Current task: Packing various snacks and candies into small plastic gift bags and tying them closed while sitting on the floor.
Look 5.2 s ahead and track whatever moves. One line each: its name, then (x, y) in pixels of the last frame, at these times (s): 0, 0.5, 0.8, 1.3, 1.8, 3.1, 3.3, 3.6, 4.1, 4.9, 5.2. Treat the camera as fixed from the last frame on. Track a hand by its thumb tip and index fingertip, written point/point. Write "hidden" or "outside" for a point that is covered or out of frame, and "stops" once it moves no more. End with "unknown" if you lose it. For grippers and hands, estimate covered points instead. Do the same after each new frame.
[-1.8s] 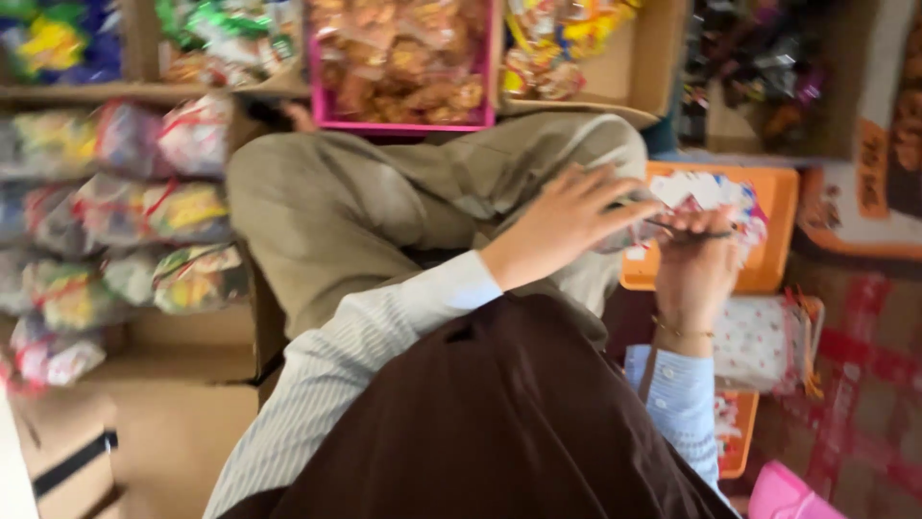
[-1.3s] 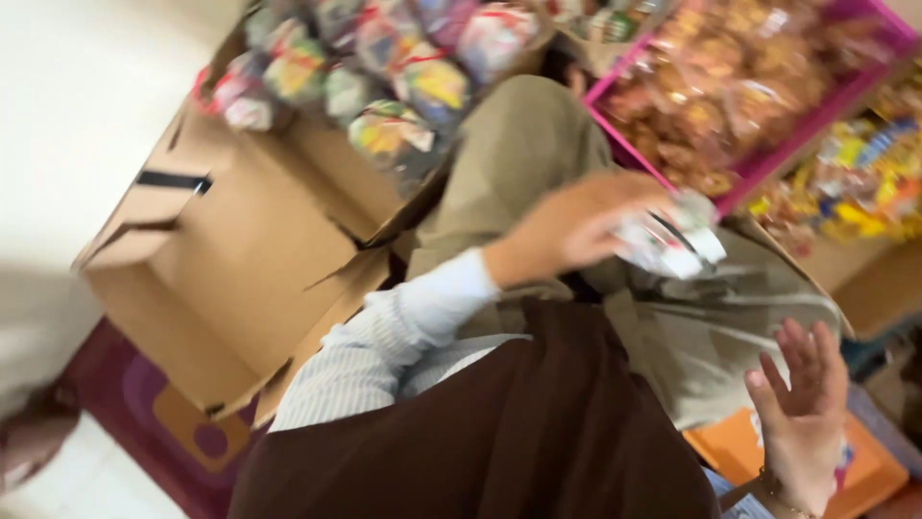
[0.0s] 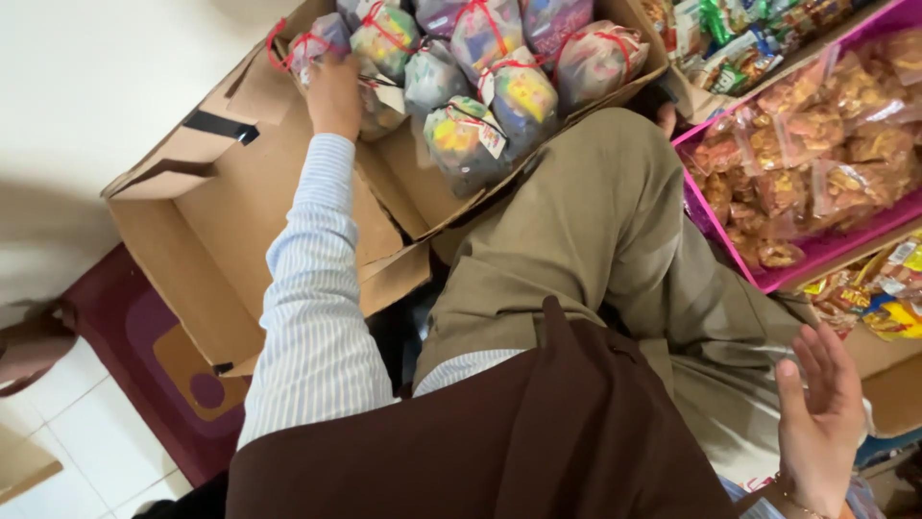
filled gift bag with black drawstring: (373, 104) (367, 97) (365, 93) (375, 81) (375, 86) hidden hidden hidden hidden (478, 127) (478, 127)
left hand: (348, 77)/(347, 70) (356, 91)/(344, 64) (400, 112)/(358, 62) (387, 94)/(374, 46) (375, 92)/(375, 53) (709, 235)/(714, 237) (711, 232)/(713, 230) (710, 238)/(713, 234) (811, 351)/(824, 347) outside outside
right hand: (782, 373)/(820, 331) (803, 396)/(846, 361) (827, 428)/(870, 401) (830, 435)/(877, 408) (840, 415)/(884, 388) (814, 495)/(843, 491) outside outside outside (905, 496)/(920, 506) outside

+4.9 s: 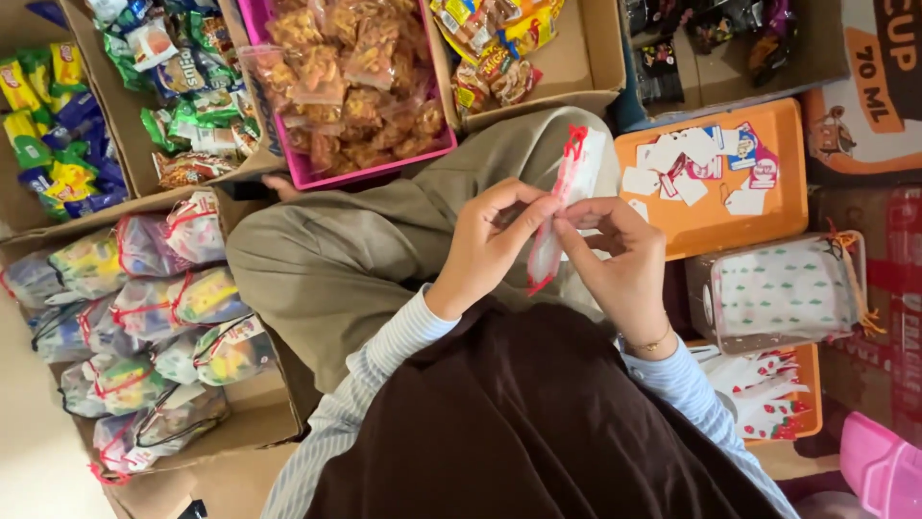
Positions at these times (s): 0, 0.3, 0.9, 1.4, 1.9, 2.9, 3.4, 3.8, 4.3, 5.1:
red-patterned gift bag with red drawstring: (568, 202) (570, 196) (534, 182) (526, 168) (546, 152) (493, 123) (557, 122) (549, 136) (544, 154) (531, 125)
black snack packet: (658, 72) (658, 72) (658, 72) (658, 55) (655, 183) (533, 147) (593, 150) (530, 144) (493, 178) (454, 54)
left hand: (555, 206)/(555, 211) (509, 179)/(513, 179) (516, 207)/(529, 175) (515, 195)/(527, 156) (553, 177)/(562, 144) (579, 212)/(617, 183) (570, 203)/(602, 178) (570, 212)/(607, 165) (540, 213)/(566, 158) (514, 180)/(532, 119)
right hand: (555, 225)/(567, 216) (630, 202)/(642, 202) (688, 75)/(692, 64) (640, 95)/(664, 69) (634, 225)/(708, 187) (586, 192)/(578, 173) (581, 174)/(603, 159) (592, 170)/(603, 165) (642, 127)/(631, 129) outside

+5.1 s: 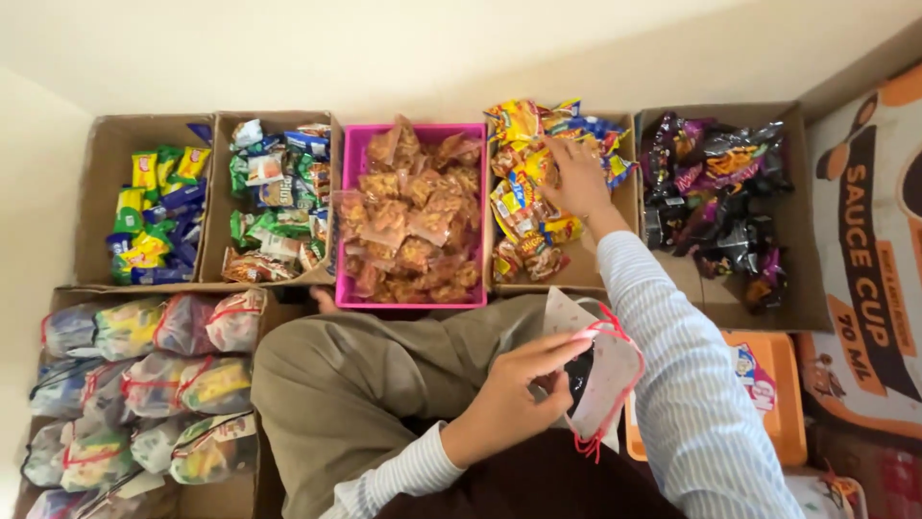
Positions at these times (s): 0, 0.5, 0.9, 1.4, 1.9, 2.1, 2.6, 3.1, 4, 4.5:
red-patterned gift bag with red drawstring: (594, 363) (595, 349) (597, 360) (551, 332) (571, 325) (561, 332) (596, 346) (619, 352) (488, 409) (233, 423)
black snack packet: (579, 375) (580, 358) (586, 368) (541, 343) hidden hidden hidden hidden (470, 429) hidden
yellow and blue snack packet: (559, 173) (559, 177) (709, 340) (610, 392) (577, 336) (562, 340) (589, 331) (602, 335) (447, 418) (202, 434)
clear packet of brown crackers: hidden hidden hidden hidden hidden hidden hidden hidden (372, 238) (324, 181)
left hand: (562, 386)/(588, 343) (567, 379)/(593, 334) (580, 389)/(602, 346) (585, 407)/(626, 373) (614, 442)/(652, 409) (609, 427)/(649, 398) (617, 445)/(659, 420) (597, 405)/(610, 406) (435, 431)/(444, 389) (210, 461)/(193, 415)
right hand: (542, 189)/(544, 137) (547, 197)/(567, 170) (711, 372)/(719, 338) (589, 401)/(604, 368) (594, 370)/(598, 358) (599, 367)/(602, 358) (614, 365)/(613, 362) (628, 376)/(631, 372) (535, 436)/(508, 378) (326, 193)/(311, 190)

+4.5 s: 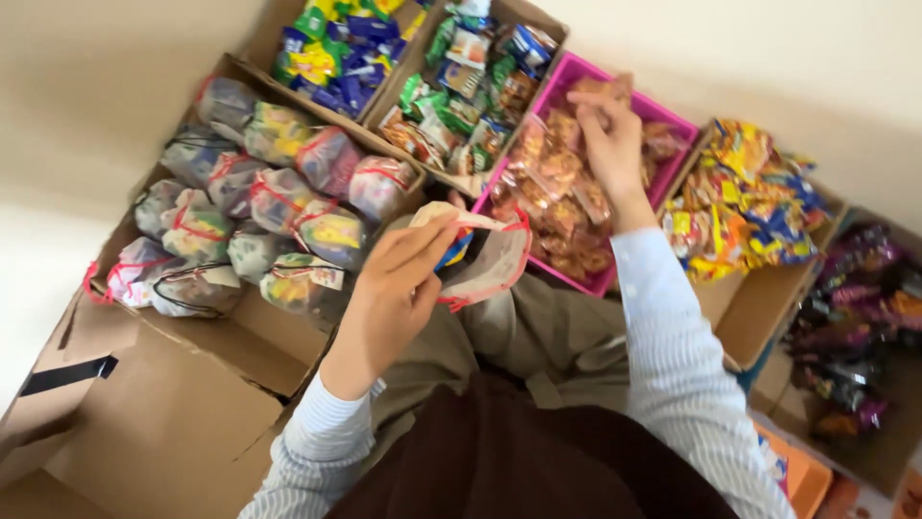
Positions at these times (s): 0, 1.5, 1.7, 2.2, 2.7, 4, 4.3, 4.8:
red-patterned gift bag with red drawstring: (475, 257) (439, 256) (435, 260) (432, 257) (390, 201) (564, 319) (644, 378) (804, 508)
yellow and blue snack packet: (455, 249) (441, 262) (431, 265) (425, 256) (395, 208) (596, 320) (664, 412) (804, 503)
small blue candy packet: hidden hidden hidden hidden (383, 86) (607, 309) hidden hidden
left hand: (429, 276)/(458, 229) (408, 287)/(437, 228) (401, 285)/(427, 227) (397, 285)/(423, 227) (379, 246)/(389, 179) (542, 351)/(593, 292) (652, 382)/(721, 376) (764, 463)/(870, 489)
right hand: (585, 110)/(572, 100) (456, 239)/(444, 243) (451, 257)/(431, 258) (445, 116)/(432, 104) (399, 88)/(387, 79) (593, 323)/(588, 293) (681, 372)/(687, 341) (815, 485)/(833, 481)

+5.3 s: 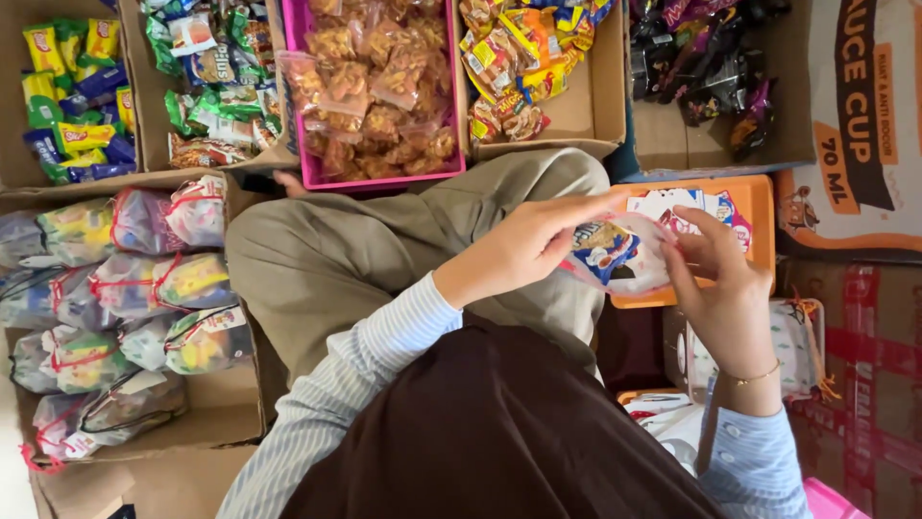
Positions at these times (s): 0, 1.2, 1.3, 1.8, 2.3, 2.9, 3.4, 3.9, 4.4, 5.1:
red-patterned gift bag with red drawstring: (617, 251) (614, 248) (615, 249) (611, 225) (578, 277) (610, 259) (599, 255) (605, 255) (602, 258) (593, 258)
yellow and blue snack packet: (604, 247) (606, 244) (606, 245) (628, 234) (590, 269) (618, 251) (611, 247) (609, 250) (598, 258) (593, 258)
left hand: (562, 240)/(623, 193) (548, 243)/(554, 233) (553, 245)/(555, 234) (556, 251)/(558, 216) (595, 295)/(592, 250) (610, 261)/(600, 229) (559, 223)/(563, 222) (581, 246)/(573, 241) (573, 259)/(558, 256) (549, 251)/(549, 244)
right hand: (665, 255)/(684, 212) (697, 288)/(691, 264) (693, 289)/(686, 268) (681, 292)/(678, 283) (647, 291)/(644, 284) (630, 272)/(644, 253) (634, 259)/(634, 246) (639, 258)/(632, 247) (634, 263)/(621, 251) (635, 262)/(625, 251)

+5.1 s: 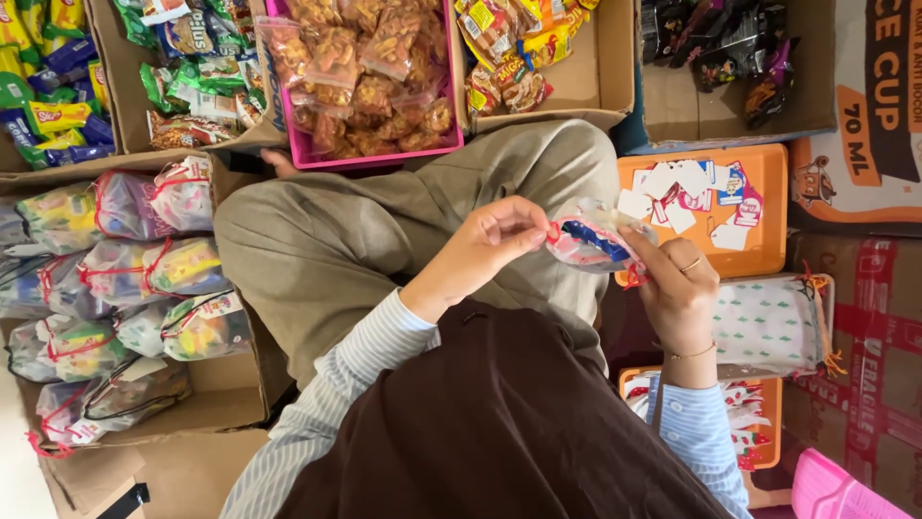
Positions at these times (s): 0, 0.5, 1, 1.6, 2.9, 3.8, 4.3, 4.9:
red-patterned gift bag with red drawstring: (594, 239) (590, 236) (593, 235) (588, 239) (597, 239) (597, 238) (592, 231) (610, 213)
left hand: (547, 233)/(547, 226) (560, 247)/(571, 219) (549, 247)/(563, 244) (567, 282)/(545, 253) (559, 258)/(556, 251) (525, 217)/(529, 207) (496, 207)/(494, 196) (444, 179)/(444, 177)
right hand: (638, 243)/(627, 231) (629, 247)/(624, 229) (629, 246)/(621, 230) (627, 248)/(620, 234) (635, 244)/(625, 230) (637, 249)/(637, 233) (689, 250)/(704, 273) (827, 233)/(814, 270)

